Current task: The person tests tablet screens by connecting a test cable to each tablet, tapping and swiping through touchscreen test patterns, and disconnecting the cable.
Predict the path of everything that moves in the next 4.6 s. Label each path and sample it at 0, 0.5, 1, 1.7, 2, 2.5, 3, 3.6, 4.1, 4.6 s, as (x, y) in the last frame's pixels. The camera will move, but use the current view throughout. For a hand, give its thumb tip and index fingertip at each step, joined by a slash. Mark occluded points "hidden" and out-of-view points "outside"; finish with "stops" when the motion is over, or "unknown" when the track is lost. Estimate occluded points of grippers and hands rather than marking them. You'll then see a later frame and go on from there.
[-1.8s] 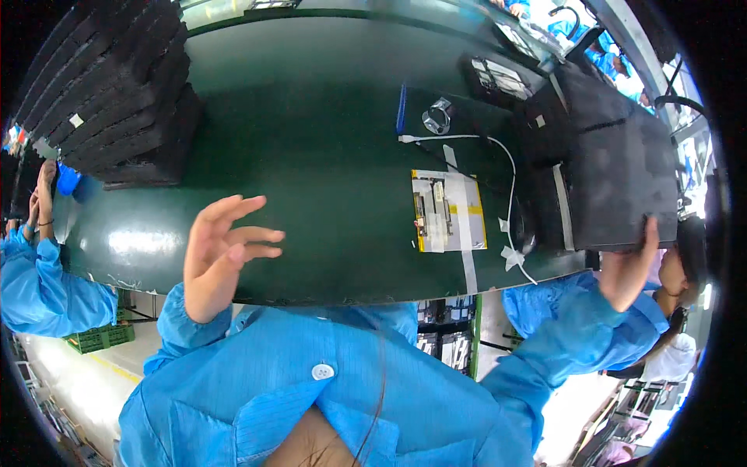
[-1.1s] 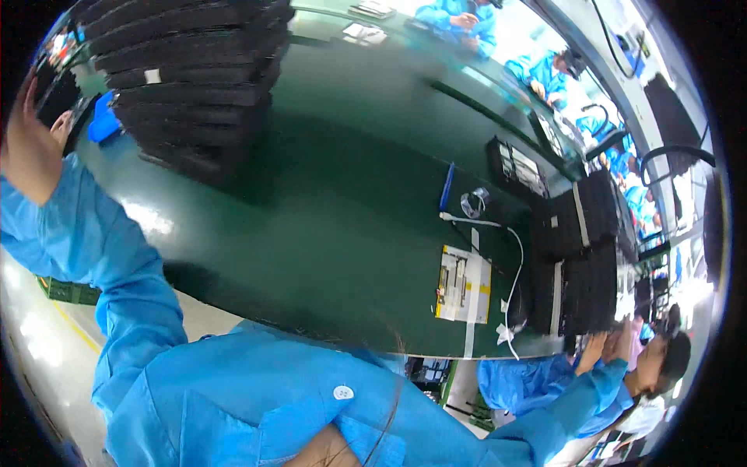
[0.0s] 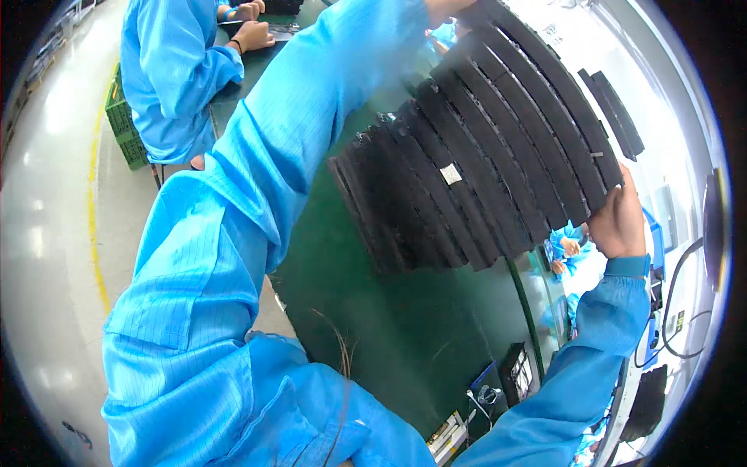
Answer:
tablet with glossy black screen: hidden (638, 116) (512, 370) (433, 398) (443, 419) (431, 430) (445, 386) (417, 380) (419, 356) (419, 356)
black foam tray: (560, 82) (630, 119) (448, 338) hidden hidden hidden hidden hidden hidden hidden
left hand: outside/(484, 2) outside (511, 345)/(501, 336) (418, 358)/(448, 354) (427, 435)/(431, 429) (424, 431)/(427, 425) (425, 369)/(433, 357) (397, 351)/(382, 326) (420, 446)/(428, 437) (427, 433)/(434, 424)
right hand: (616, 159)/(592, 152) (655, 233)/(646, 210) (530, 424)/(529, 397) (464, 442)/(466, 426) (467, 434)/(483, 415) (437, 450)/(457, 427) (492, 424)/(490, 417) (471, 428)/(472, 426) (460, 440)/(460, 439) (450, 440)/(450, 433)

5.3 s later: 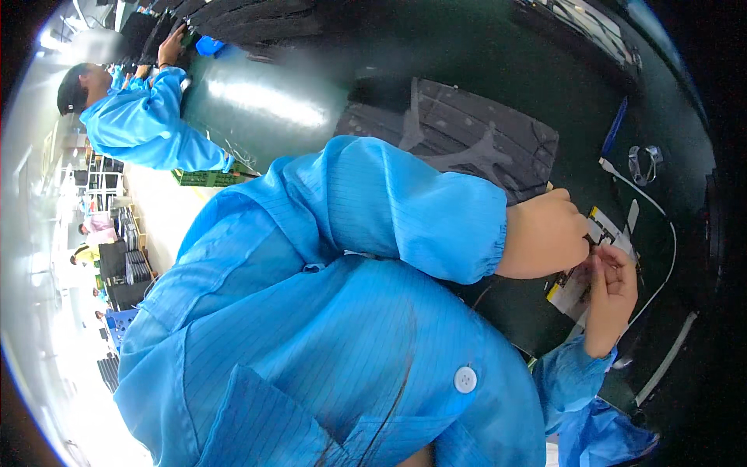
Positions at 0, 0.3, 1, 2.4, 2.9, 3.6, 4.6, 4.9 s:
tablet with glossy black screen: (455, 140) (455, 140) (455, 140) (455, 140) (454, 179) (448, 136) stops
left hand: (564, 265)/(566, 253) (556, 259)/(558, 250) (555, 257)/(555, 250) (559, 260)/(555, 251) (528, 169)/(537, 125) (570, 244)/(569, 239) (556, 232)/(554, 228) (552, 229)/(554, 230)
right hand: (596, 262)/(603, 247) (595, 263)/(598, 253) (580, 262)/(590, 250) (583, 255)/(593, 245) (587, 237)/(590, 221) (597, 251)/(604, 206) (595, 245)/(593, 217) (584, 250)/(590, 222)

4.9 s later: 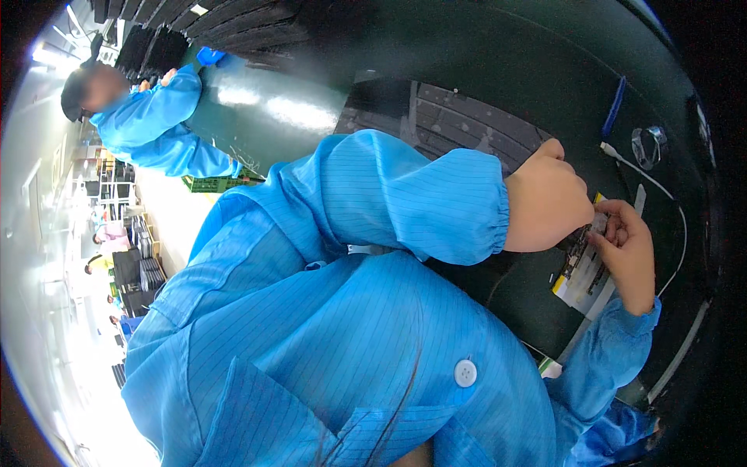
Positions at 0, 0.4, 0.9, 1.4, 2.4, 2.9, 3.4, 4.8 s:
tablet with glossy black screen: (444, 128) (444, 128) (444, 128) (472, 164) (475, 141) (489, 151) (496, 153) (465, 156)
left hand: (557, 219)/(560, 221) (557, 219)/(561, 221) (479, 169)/(502, 136) (367, 132)/(367, 106) (422, 45)/(443, 51) (429, 37)/(463, 73) (427, 40)/(459, 75) (445, 92)/(465, 70)
right hand: (592, 240)/(597, 211) (590, 240)/(599, 215) (629, 218)/(631, 213) (632, 222)/(630, 220) (593, 219)/(607, 227) (446, 271)/(447, 238) (528, 335)/(554, 249) (439, 92)/(409, 55)

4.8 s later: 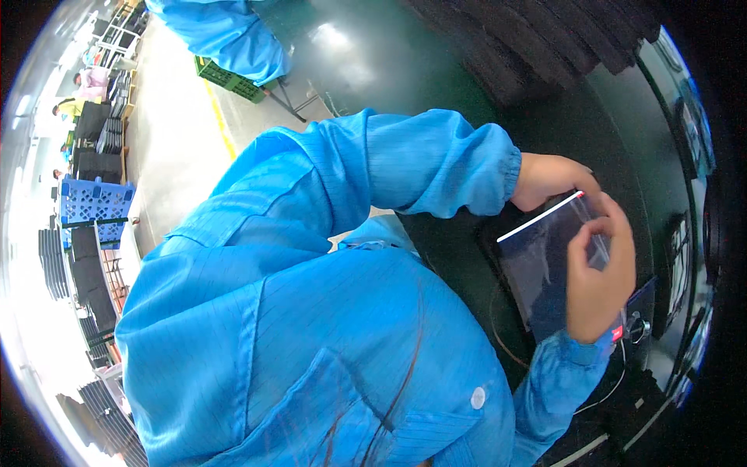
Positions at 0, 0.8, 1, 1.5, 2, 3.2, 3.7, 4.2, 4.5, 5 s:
tablet with glossy black screen: (551, 269) (563, 272) (559, 268) (561, 275) (561, 274) (566, 284) (563, 272) (569, 270) (577, 258) (584, 257)
left hand: (580, 220)/(598, 212) (568, 197)/(599, 182) (569, 186)/(600, 175) (560, 182)/(583, 174) (563, 215)/(584, 185) (597, 218)/(593, 210) (600, 192)/(598, 202) (586, 200)/(595, 199) (602, 162)/(603, 189) (606, 152)/(609, 185)
right hand: (587, 232)/(600, 194) (570, 328)/(581, 317) (592, 313)/(595, 281) (646, 350)/(633, 338) (600, 362)/(602, 356) unknown

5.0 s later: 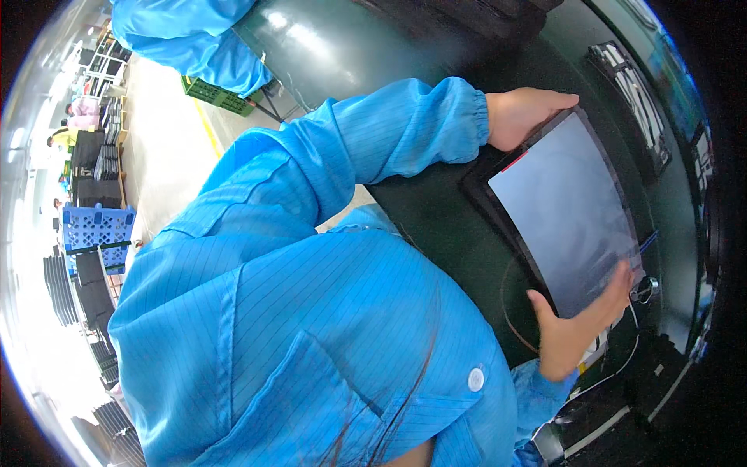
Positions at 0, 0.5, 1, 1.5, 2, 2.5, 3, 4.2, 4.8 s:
tablet with glossy black screen: (568, 210) (574, 222) (571, 220) (567, 209) (561, 213) (548, 206) (550, 206) (559, 208) (560, 209)
black test cable: hidden hidden hidden hidden (613, 303) (582, 307) (586, 312) (594, 325) (594, 325)
left hand: (573, 102)/(583, 135) (579, 106)/(587, 141) (575, 105)/(581, 139) (572, 102)/(569, 133) (556, 88)/(568, 132) (536, 71)/(553, 111) (536, 69)/(559, 113) (549, 81)/(561, 129) (552, 85)/(561, 128)
right hand: (550, 290)/(627, 264) (583, 325)/(648, 301) (585, 313)/(604, 306) (556, 299)/(558, 300) (612, 307)/(623, 298) (582, 316)/(592, 303) (586, 315)/(594, 312) (595, 397)/(603, 394) (603, 357)/(614, 349)

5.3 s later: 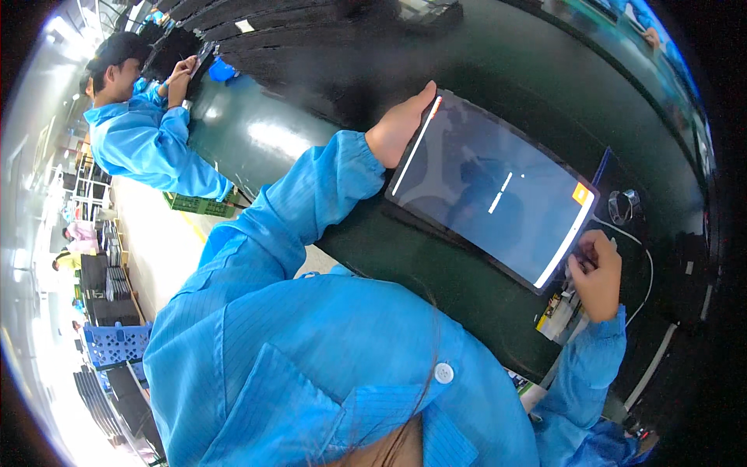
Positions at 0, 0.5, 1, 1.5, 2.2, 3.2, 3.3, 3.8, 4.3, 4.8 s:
black test cable: (581, 257) (601, 244) (574, 255) (578, 252) (605, 274) hidden hidden (596, 258) (618, 237) hidden
left hand: (428, 86)/(453, 117) (421, 84)/(453, 112) (417, 82)/(448, 111) (421, 84)/(451, 110) (434, 84)/(460, 118) (436, 86)/(460, 121) (436, 87)/(459, 122) (438, 84)/(461, 115) (446, 83)/(461, 111) (444, 82)/(460, 110)
right hand: (575, 258)/(580, 246) (593, 240)/(603, 232) (576, 251)/(571, 249) (569, 245)/(567, 245) (628, 337)/(639, 333) (556, 274)/(607, 233) (553, 275)/(601, 233) (583, 257)/(590, 243) (609, 239)/(617, 234) (520, 278)/(535, 266)

